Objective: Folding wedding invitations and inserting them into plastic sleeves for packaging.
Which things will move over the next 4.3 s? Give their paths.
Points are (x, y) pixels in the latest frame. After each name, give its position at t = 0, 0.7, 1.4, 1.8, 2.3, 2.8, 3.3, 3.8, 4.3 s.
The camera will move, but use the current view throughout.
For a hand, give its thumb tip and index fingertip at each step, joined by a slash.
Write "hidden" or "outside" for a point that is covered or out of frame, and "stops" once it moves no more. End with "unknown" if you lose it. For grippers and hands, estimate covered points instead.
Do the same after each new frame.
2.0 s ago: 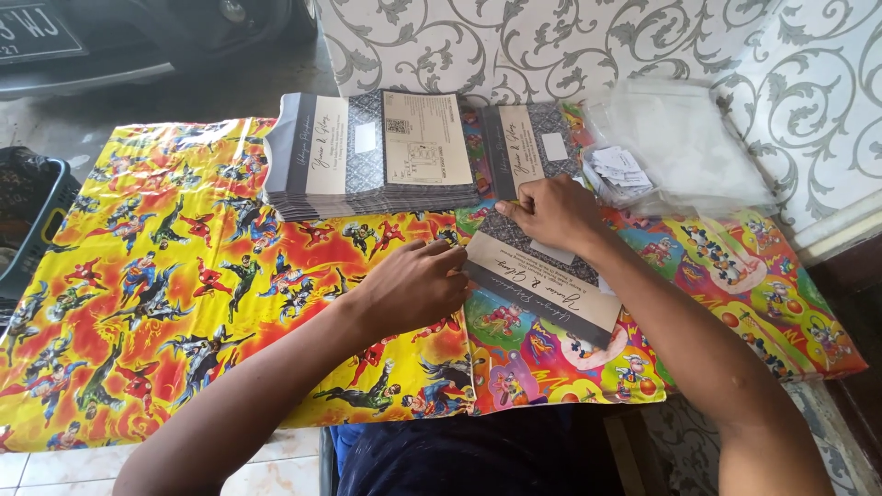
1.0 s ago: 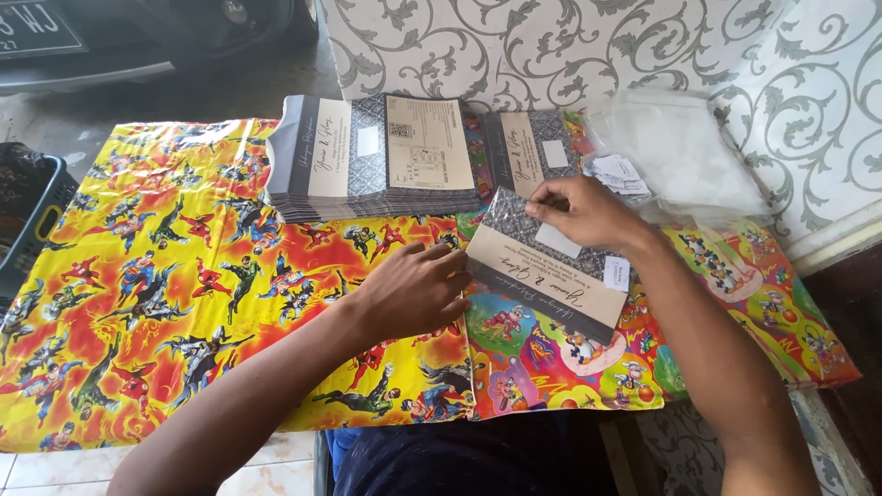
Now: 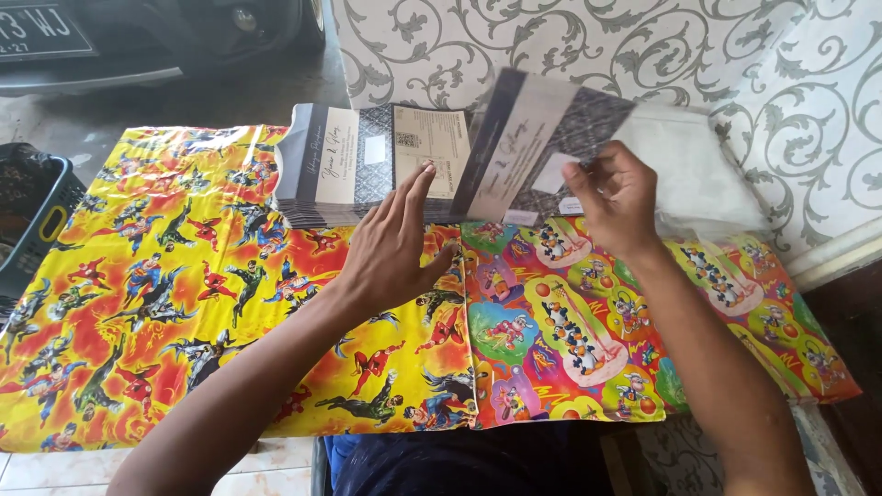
wedding invitation in clear plastic sleeve: (537, 149) (551, 131) (499, 173) (501, 192) (501, 199) (514, 187) (490, 190) (535, 169) (502, 177)
left hand: (450, 249)/(432, 167) (451, 233)/(417, 169) (420, 197)/(426, 184) (423, 200)/(426, 172) (420, 202)/(413, 160) (429, 216)/(420, 167) (447, 233)/(430, 198) (448, 226)/(433, 188) (455, 233)/(445, 193)
right hand: (567, 169)/(576, 167) (554, 184)/(558, 186) (537, 205)/(543, 185) (541, 213)/(538, 193) (545, 215)/(533, 196) (555, 212)/(546, 194) (549, 193)/(548, 176) (559, 175)/(562, 190) (529, 203)/(538, 226)

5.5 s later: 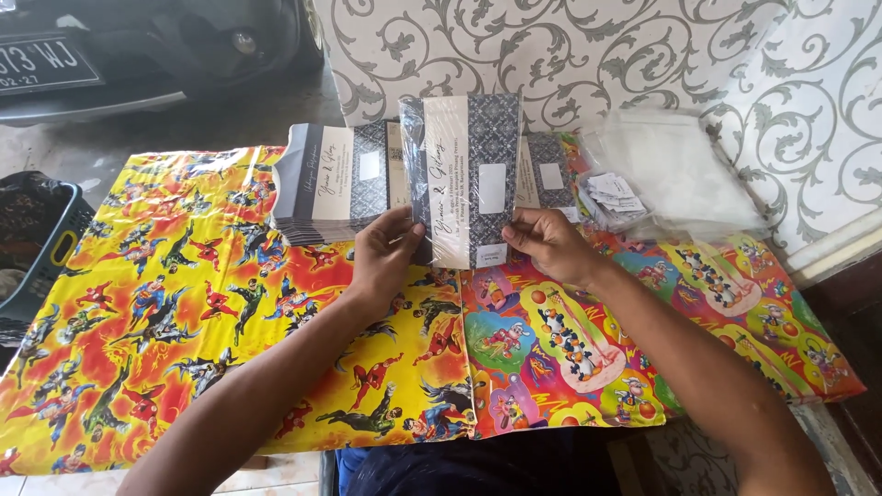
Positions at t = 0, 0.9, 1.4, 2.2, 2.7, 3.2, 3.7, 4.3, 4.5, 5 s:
wedding invitation in clear plastic sleeve: (463, 180) (469, 161) (538, 139) (510, 182) (517, 176) (515, 169) stops
cream and navy wedding invitation card: (372, 171) (372, 171) (372, 171) (372, 171) (372, 171) (372, 171) (372, 170) (404, 178) (426, 188) (439, 153)
left hand: (420, 229)/(420, 209) (428, 228)/(425, 200) (431, 241)/(431, 204) (430, 245)/(436, 206) (429, 246)/(438, 209) (400, 214)/(412, 202) (391, 223)/(402, 210) (415, 225)/(424, 220) (425, 232)/(435, 227) (401, 212)/(352, 146)
right hand: (502, 228)/(508, 242) (527, 211)/(536, 159) (586, 178)/(584, 153) (559, 193)/(553, 184) (551, 217)/(536, 204) (531, 220)/(529, 205) (512, 235)/(509, 218) (510, 222)/(513, 174) (527, 216)/(512, 181) (562, 184)/(539, 168)

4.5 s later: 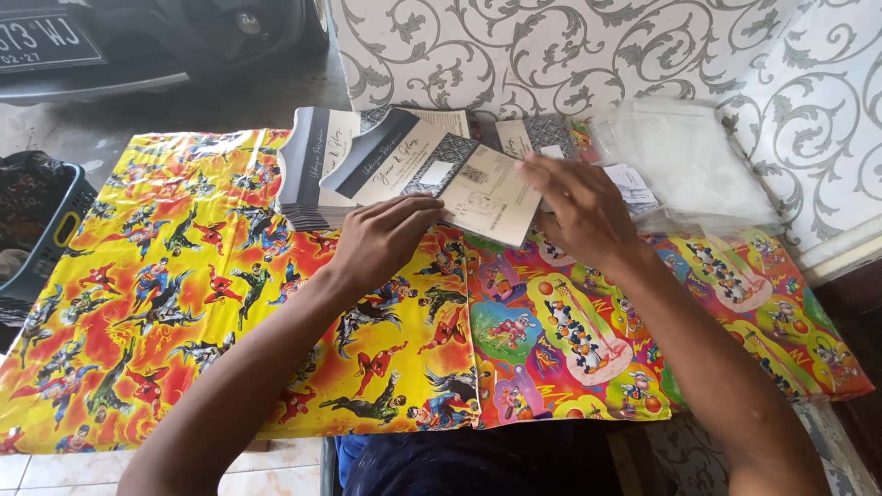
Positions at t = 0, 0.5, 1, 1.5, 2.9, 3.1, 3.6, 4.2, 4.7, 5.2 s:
cream and navy wedding invitation card: (434, 175) (448, 139) (489, 103) (467, 100) (475, 198) (470, 199) (466, 202) stops
left hand: (432, 220)/(443, 215) (409, 199)/(359, 129) (394, 173)/(332, 112) (397, 175)/(385, 144) (413, 214)/(400, 210) (409, 216)/(396, 214) (396, 216)/(392, 227) (397, 220)/(393, 226) stops
right hand: (535, 206)/(522, 170) (573, 174)/(551, 156) (580, 158)/(574, 162) (540, 187)/(542, 179) (532, 191)/(535, 188) (533, 210)/(536, 206) (533, 208)/(534, 209) (532, 227)/(525, 215) (540, 240)/(525, 207) (545, 247)/(533, 206)

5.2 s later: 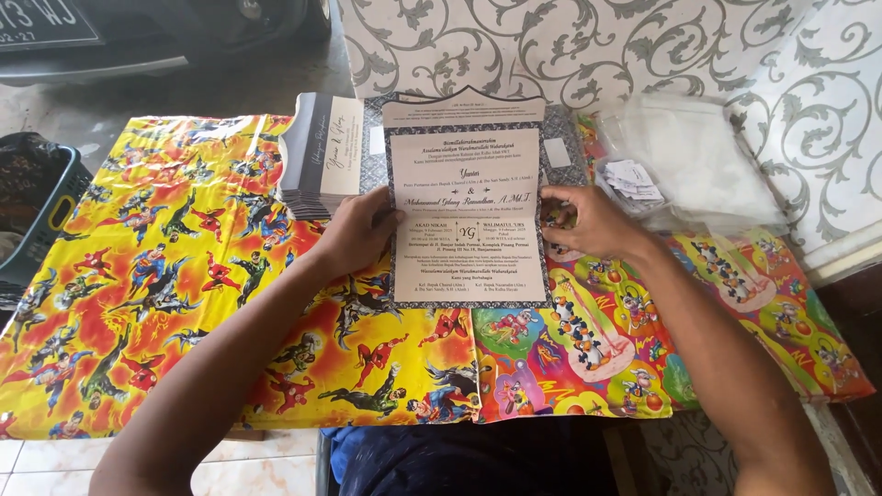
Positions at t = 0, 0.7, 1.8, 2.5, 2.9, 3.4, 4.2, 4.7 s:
cream and navy wedding invitation card: (466, 198) (466, 197) (472, 186) (466, 206) (488, 254) stops
left hand: (399, 210)/(401, 213) (400, 212)/(398, 211) (407, 221)/(412, 225) (407, 216)/(401, 171) (424, 240)/(428, 214) (426, 248)/(426, 228) (425, 253)/(427, 234) (424, 288)/(427, 223)
right hand: (549, 241)/(538, 200) (535, 225)/(531, 181) (550, 219)/(541, 178) (533, 211)/(541, 149) (545, 215)/(540, 202) (538, 221)/(536, 206) (421, 305)/(462, 300) (416, 306)/(462, 300)

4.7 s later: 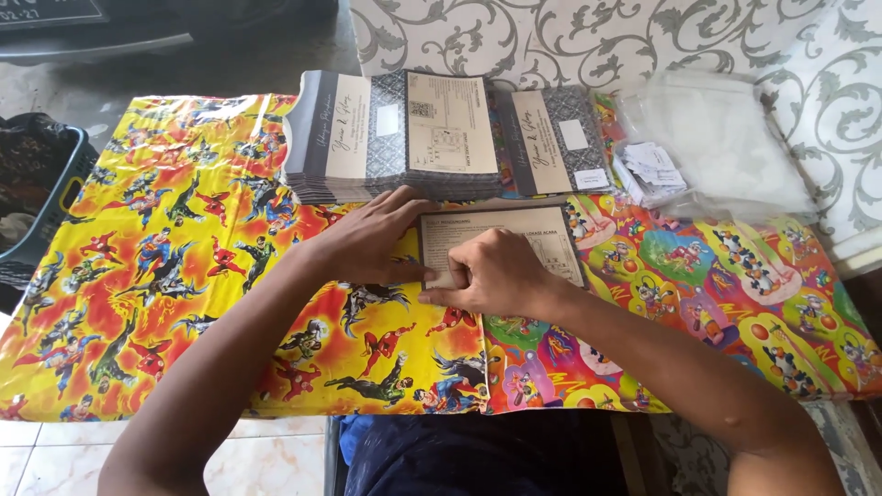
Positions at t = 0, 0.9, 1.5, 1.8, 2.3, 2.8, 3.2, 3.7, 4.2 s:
right hand: (424, 295)/(471, 290) (525, 290)/(541, 276) (586, 294)/(598, 266) (583, 303)/(590, 282) (570, 298)/(577, 278) (520, 291)/(536, 284) (460, 289)/(498, 276) (416, 299)/(471, 283) (421, 302)/(474, 283)

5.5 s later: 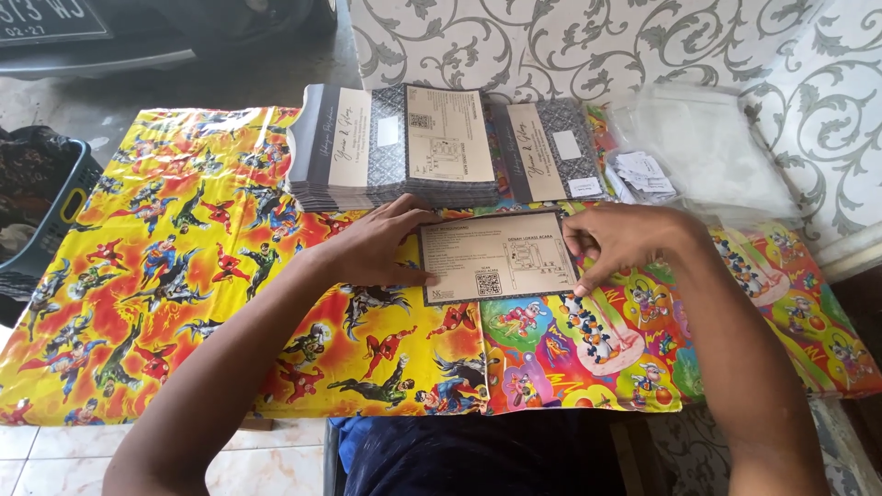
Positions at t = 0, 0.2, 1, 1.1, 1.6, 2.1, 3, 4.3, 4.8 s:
right hand: (583, 296)/(585, 262) (588, 294)/(587, 262) (561, 290)/(564, 272) (551, 289)/(556, 273) (512, 294)/(526, 284) (463, 295)/(498, 295) (420, 304)/(472, 299) (438, 304)/(476, 302) (460, 295)/(495, 300)

